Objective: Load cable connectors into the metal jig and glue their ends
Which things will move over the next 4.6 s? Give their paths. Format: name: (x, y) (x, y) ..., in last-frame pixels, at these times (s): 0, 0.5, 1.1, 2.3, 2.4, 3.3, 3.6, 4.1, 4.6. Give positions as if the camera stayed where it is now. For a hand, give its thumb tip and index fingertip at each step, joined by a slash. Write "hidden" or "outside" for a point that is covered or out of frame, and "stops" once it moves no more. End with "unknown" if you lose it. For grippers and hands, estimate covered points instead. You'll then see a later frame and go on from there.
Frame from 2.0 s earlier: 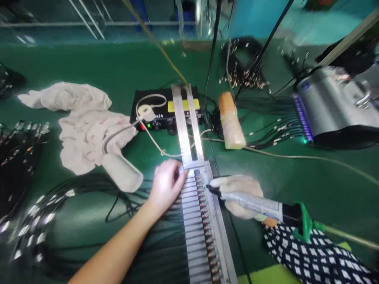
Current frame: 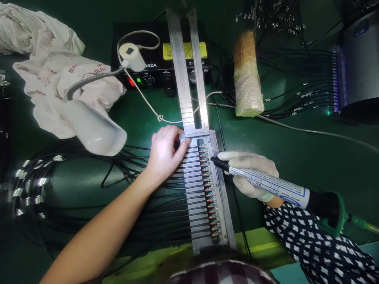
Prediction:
glue dispenser syringe with white label: (278, 187) (280, 187) (282, 189) (283, 190) (283, 191) (282, 188) (281, 187) (282, 198) (284, 198)
right hand: (230, 174)/(228, 164) (232, 178)/(230, 165) (233, 179)/(230, 166) (232, 180)/(230, 168) (231, 181)/(230, 167) (232, 180)/(230, 168) (233, 179)/(229, 165) (235, 189)/(231, 176) (234, 186)/(232, 174)

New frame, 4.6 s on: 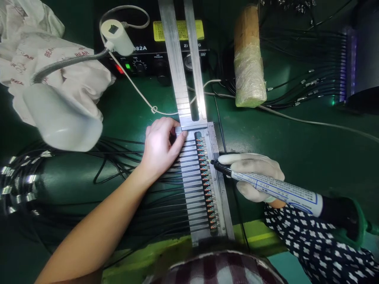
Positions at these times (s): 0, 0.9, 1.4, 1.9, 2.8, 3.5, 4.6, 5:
glue dispenser syringe with white label: (287, 193) (285, 191) (287, 193) (293, 206) (290, 203) (286, 199) (288, 213) (291, 216)
right hand: (233, 181)/(231, 169) (233, 180)/(230, 167) (232, 181)/(231, 168) (241, 193)/(235, 178) (235, 190)/(234, 176) (236, 187)/(233, 174) (235, 195)/(234, 181) (236, 197)/(236, 185)

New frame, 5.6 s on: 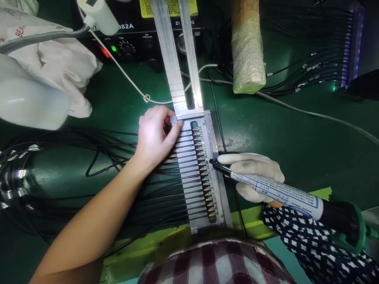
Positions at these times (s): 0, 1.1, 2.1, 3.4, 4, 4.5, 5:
glue dispenser syringe with white label: (287, 196) (291, 204) (289, 201) (293, 211) (290, 208) (294, 219) (296, 219)
right hand: (231, 181)/(231, 167) (235, 189)/(236, 177) (231, 184)/(232, 172) (238, 190)/(235, 185) (235, 190)/(235, 180) (237, 198)/(234, 191) (241, 200)/(237, 194)

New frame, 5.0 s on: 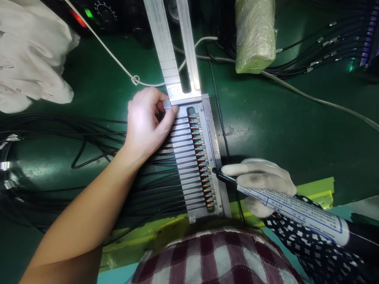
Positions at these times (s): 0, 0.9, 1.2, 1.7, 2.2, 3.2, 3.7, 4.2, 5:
glue dispenser syringe with white label: (303, 213) (312, 222) (302, 219) (305, 220) (305, 218) (322, 243) (301, 235) (304, 237) (305, 237)
right hand: (241, 192)/(237, 186) (248, 197)/(241, 189) (242, 194)/(239, 189) (245, 194)/(239, 193) (247, 195)/(238, 192) (256, 204)/(248, 200) (240, 202)/(237, 203) (241, 201)/(238, 203) (243, 202)/(238, 205)

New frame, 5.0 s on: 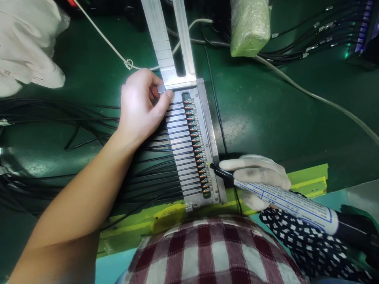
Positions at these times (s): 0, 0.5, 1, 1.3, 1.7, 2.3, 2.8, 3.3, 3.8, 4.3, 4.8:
glue dispenser syringe with white label: (296, 207) (296, 207) (297, 216) (297, 215) (299, 217) (297, 214) (298, 224) (301, 223) (303, 224) (300, 221) (308, 238)
right hand: (238, 181)/(232, 183) (241, 185)/(235, 178) (237, 189)/(233, 188) (236, 188)/(235, 190) (237, 191)/(235, 191) (235, 188)/(234, 187) (239, 200)/(236, 197) (241, 199)/(237, 197) (243, 202)/(239, 197) (241, 199)/(238, 196) (246, 212)/(243, 206)

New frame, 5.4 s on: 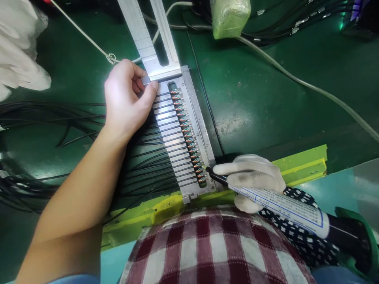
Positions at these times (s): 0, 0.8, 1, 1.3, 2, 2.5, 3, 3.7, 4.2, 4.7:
glue dispenser syringe with white label: (289, 209) (287, 205) (295, 215) (290, 219) (292, 221) (290, 215) (302, 231) (291, 229) stops
right hand: (234, 192)/(229, 187) (230, 193)/(228, 184) (238, 198)/(234, 192) (235, 201)/(232, 194) (237, 203)/(230, 195) (235, 197)/(232, 193) (245, 220)/(237, 199) (235, 213)/(231, 201) (237, 215)/(232, 203) (236, 211)/(232, 202)

